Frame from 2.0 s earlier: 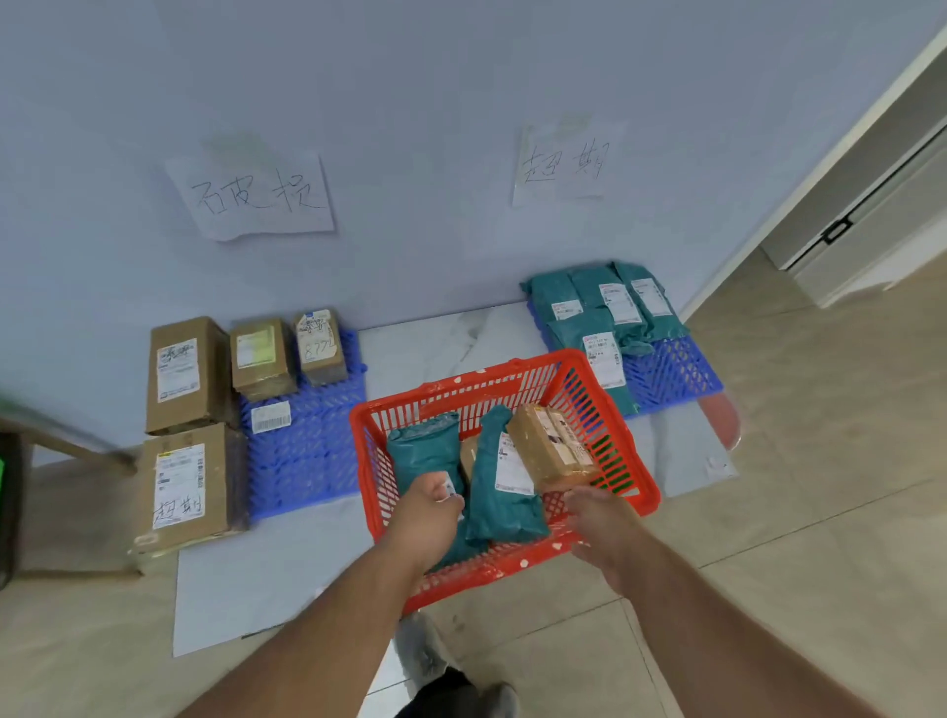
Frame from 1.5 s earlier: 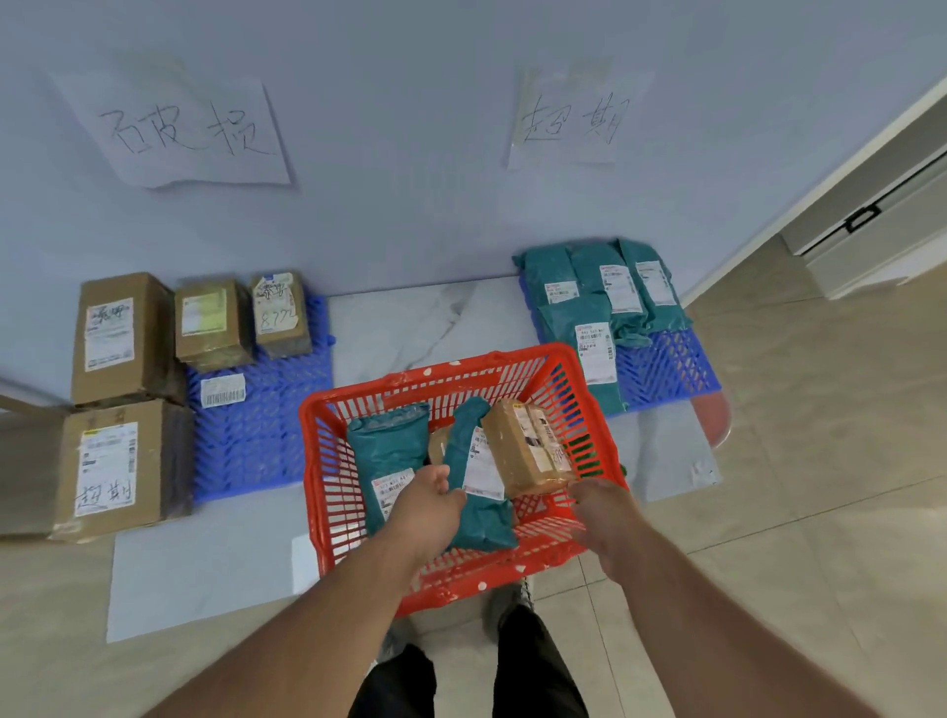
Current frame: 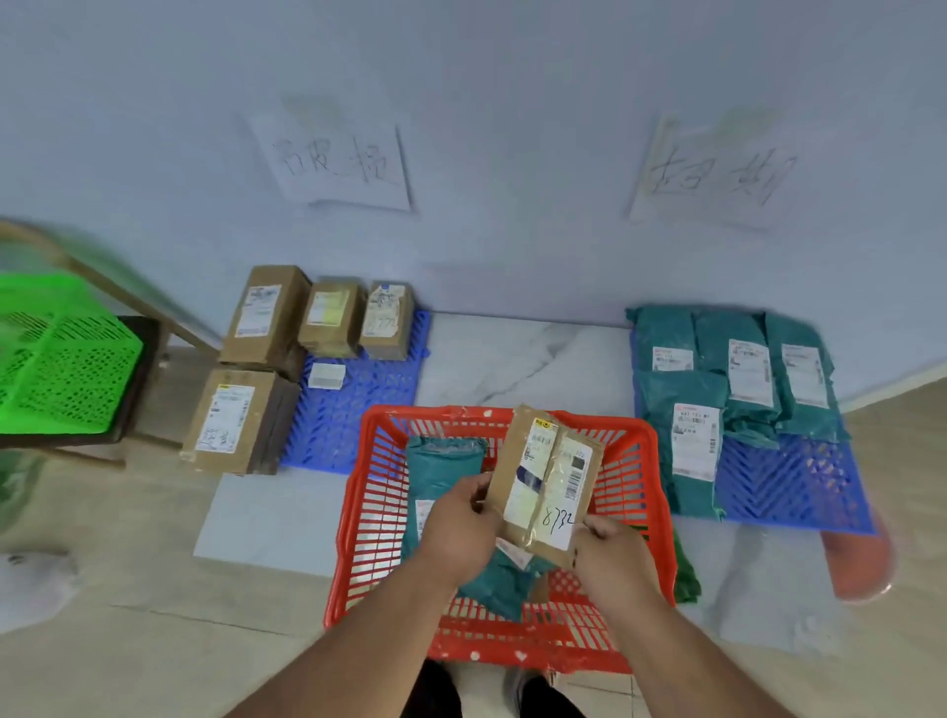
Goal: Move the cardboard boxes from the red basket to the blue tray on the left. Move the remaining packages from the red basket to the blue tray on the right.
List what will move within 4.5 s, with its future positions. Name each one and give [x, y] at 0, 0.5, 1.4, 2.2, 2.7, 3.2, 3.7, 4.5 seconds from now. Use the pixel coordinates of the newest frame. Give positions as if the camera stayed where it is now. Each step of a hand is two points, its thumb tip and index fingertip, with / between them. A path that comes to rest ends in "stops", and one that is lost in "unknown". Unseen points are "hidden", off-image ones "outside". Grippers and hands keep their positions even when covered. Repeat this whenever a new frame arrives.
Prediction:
small cardboard box with labels: [545, 483] [328, 398] [302, 419] stops
wide teal mailer bag: [506, 574] [506, 574] [506, 574] [506, 574] [506, 574] [522, 529] [525, 525] [899, 595]
left hand: [495, 506]/[504, 479] [274, 434]/[288, 412] [266, 454]/[287, 431] [357, 515]/[370, 508] [451, 537]/[448, 512] [496, 528]/[495, 522] [515, 513]/[518, 509] [821, 596]/[853, 602]
right hand: [580, 533]/[554, 527] [360, 420]/[344, 428] [313, 449]/[305, 439] [490, 563]/[488, 552] [543, 564]/[537, 556] [532, 550]/[529, 546] [565, 516]/[564, 513] outside

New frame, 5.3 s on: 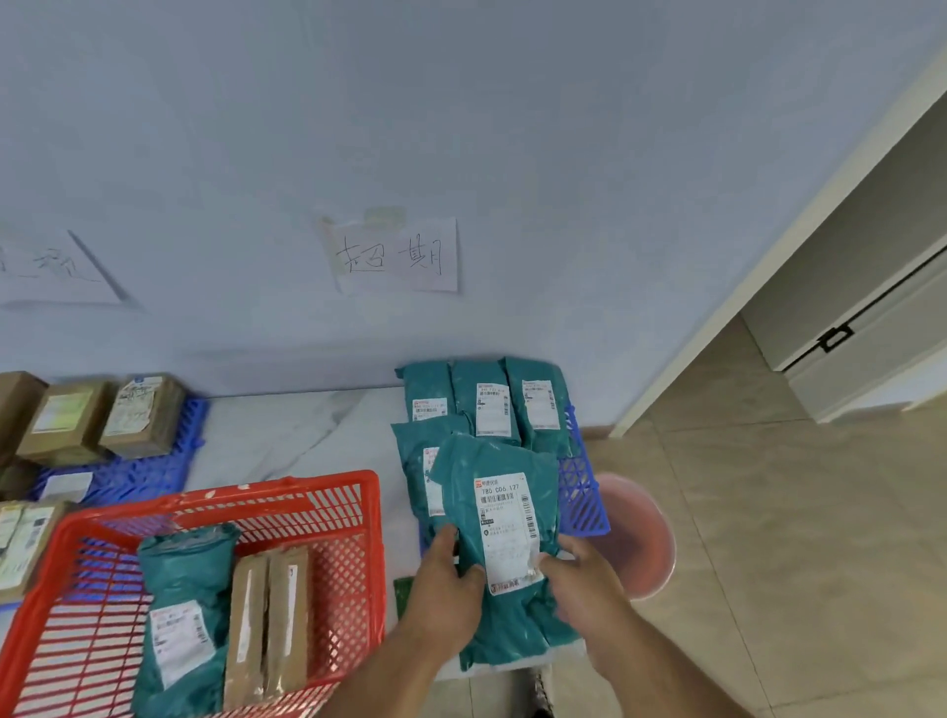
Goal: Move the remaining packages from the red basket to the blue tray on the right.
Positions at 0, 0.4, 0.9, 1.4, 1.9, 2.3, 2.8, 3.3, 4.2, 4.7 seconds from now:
wide teal mailer bag: [503, 545] [513, 507] [502, 475] [513, 484] stops
long taped cardboard box: [271, 622] [271, 622] [271, 622] [271, 622] [271, 622] [271, 622] [271, 622] [271, 622] [120, 620] outside
left hand: [470, 566]/[478, 537] [500, 520]/[497, 506] [490, 492]/[490, 465] [467, 525]/[458, 489] [272, 661]/[271, 630] outside/[187, 705] [161, 694]/[154, 670] [204, 633]/[198, 616] [31, 666]/[70, 628] outside
right hand: [537, 567]/[537, 547] [536, 518]/[538, 500] [524, 487]/[515, 469] [538, 502]/[534, 488] [413, 608]/[431, 568] [345, 626]/[343, 617] [309, 620]/[315, 626] [287, 616]/[274, 628] [141, 627]/[100, 631] outside

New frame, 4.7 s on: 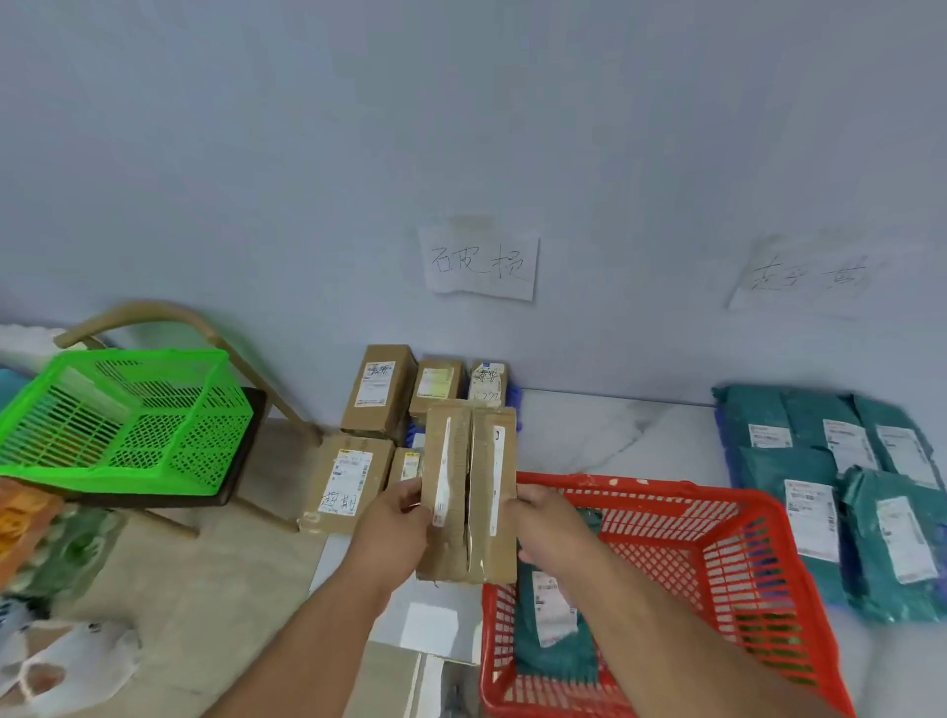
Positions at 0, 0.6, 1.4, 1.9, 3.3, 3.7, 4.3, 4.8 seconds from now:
long taped cardboard box: [469, 490] [460, 469] [480, 488] [475, 473] stops
long teal mailer bag: [556, 607] [556, 607] [556, 607] [556, 607] [628, 557] [720, 571] outside outside
left hand: [423, 504]/[440, 477] [424, 475]/[443, 458] [451, 495]/[470, 484] [454, 512]/[459, 495] [602, 607]/[641, 555] [681, 627]/[718, 563] outside outside
right hand: [501, 501]/[483, 506] [454, 464]/[460, 472] [475, 468]/[485, 479] [509, 502]/[497, 500] [657, 595]/[636, 556] [748, 638]/[728, 587] outside outside

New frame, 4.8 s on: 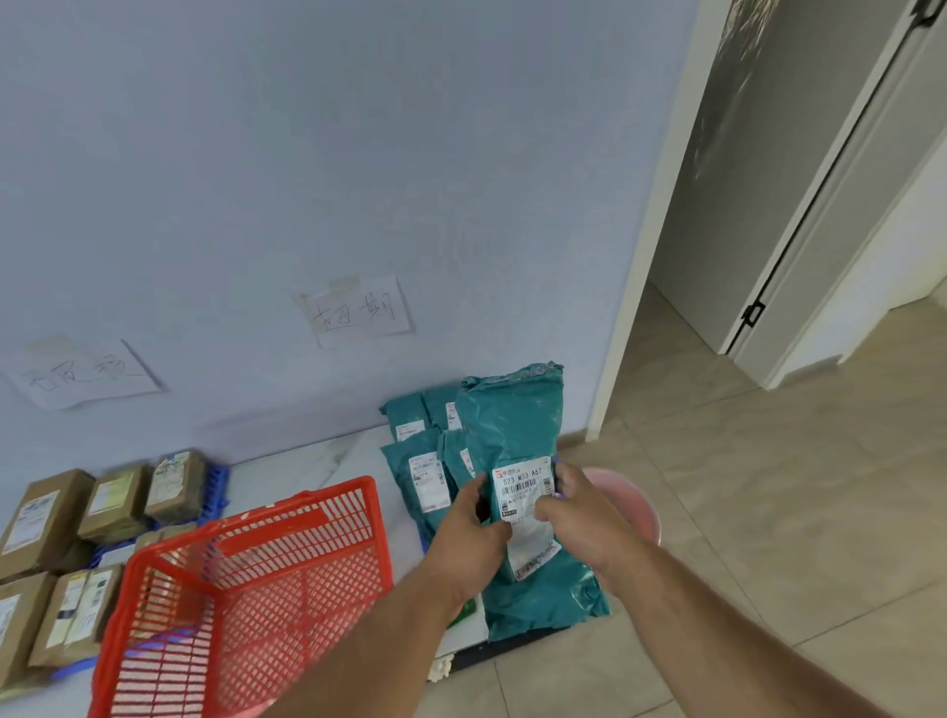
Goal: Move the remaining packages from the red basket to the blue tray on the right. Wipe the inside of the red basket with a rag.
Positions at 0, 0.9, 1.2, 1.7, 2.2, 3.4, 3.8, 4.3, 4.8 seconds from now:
long teal mailer bag: [524, 500] [559, 450] [534, 449] stops
green rag: [465, 610] [465, 610] [465, 610] [465, 610] [465, 610] [465, 610] [465, 610] [435, 595] [444, 565]
left hand: [505, 529]/[497, 474] [547, 456]/[540, 431] [529, 455]/[523, 437] [534, 458]/[529, 444] [463, 464]/[450, 440] outside [240, 673]/[240, 640] [304, 613]/[302, 590] [305, 600]/[301, 578]
right hand: [546, 518]/[534, 481] [566, 450]/[552, 433] [544, 449]/[529, 438] [554, 457]/[538, 449] [551, 435]/[542, 431] [406, 593]/[410, 578] [430, 624]/[451, 608] [430, 602]/[443, 585] [449, 567]/[457, 571]

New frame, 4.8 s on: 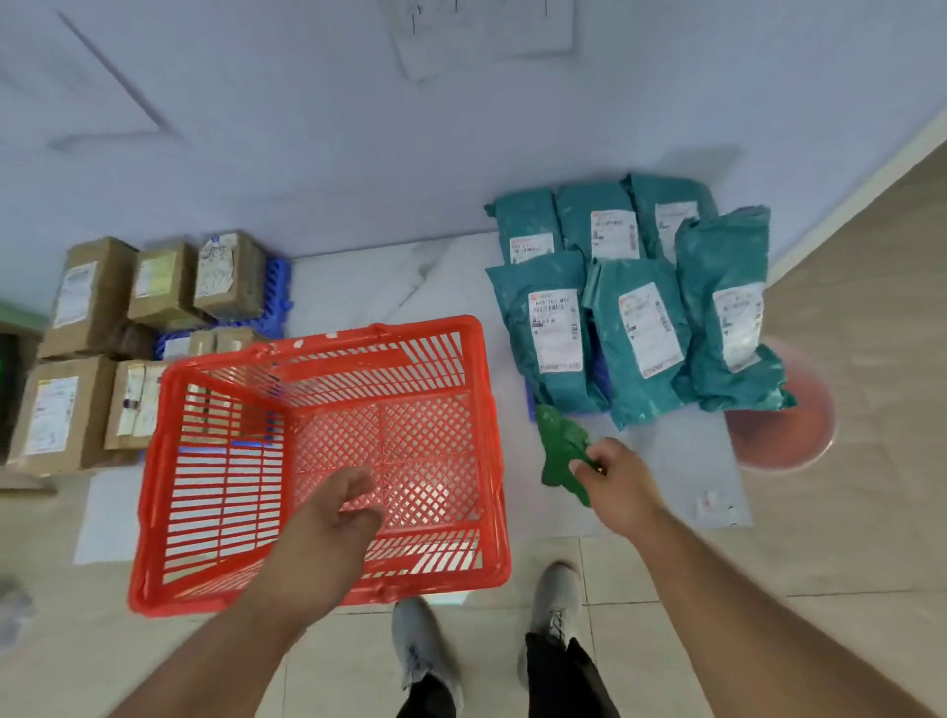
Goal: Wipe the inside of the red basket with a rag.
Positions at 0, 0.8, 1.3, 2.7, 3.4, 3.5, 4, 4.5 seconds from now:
green rag: [565, 452] [358, 388] [347, 333] [329, 344] [295, 464] [279, 485] [371, 591] [333, 602]
left hand: [379, 504]/[374, 463] [175, 414]/[188, 378] [221, 401]/[209, 343] [221, 402]/[207, 340] [177, 502]/[193, 442] [174, 538]/[193, 478] [205, 679]/[220, 598] [207, 674]/[221, 590]
right hand: [577, 464]/[590, 474] [339, 364]/[331, 383] [316, 354]/[334, 321] [322, 372]/[315, 318] [296, 433]/[284, 421] [291, 442]/[256, 435] [342, 602]/[350, 605] [300, 665]/[306, 588]

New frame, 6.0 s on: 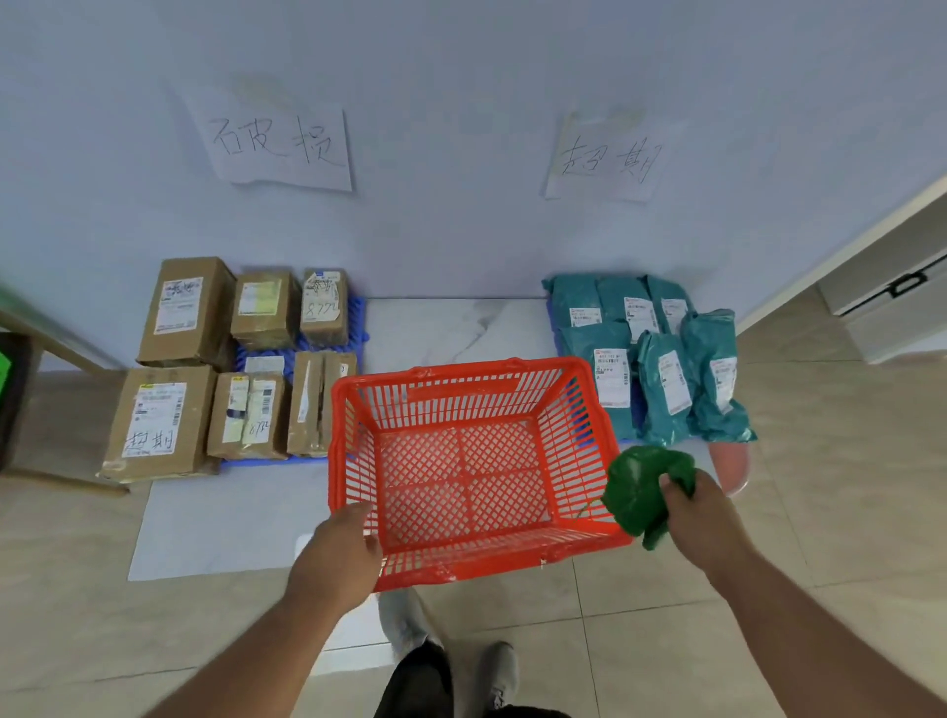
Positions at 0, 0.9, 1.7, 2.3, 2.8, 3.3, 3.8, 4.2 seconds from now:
green rag: [645, 490] [430, 551] [505, 454] [421, 402] [571, 407] [647, 434] [663, 442] [628, 467]
left hand: [387, 529]/[373, 500] [364, 506]/[340, 514] [391, 439]/[366, 410] [396, 404]/[403, 354] [402, 408]/[396, 364] [381, 484]/[363, 491] [385, 497]/[365, 501] [386, 488]/[372, 497]
right hand: [667, 480]/[664, 488] [445, 563]/[445, 561] [517, 443]/[513, 447] [426, 386]/[421, 391] [592, 393]/[586, 398] [658, 437]/[656, 438] [659, 460]/[658, 460] [622, 455]/[630, 457]

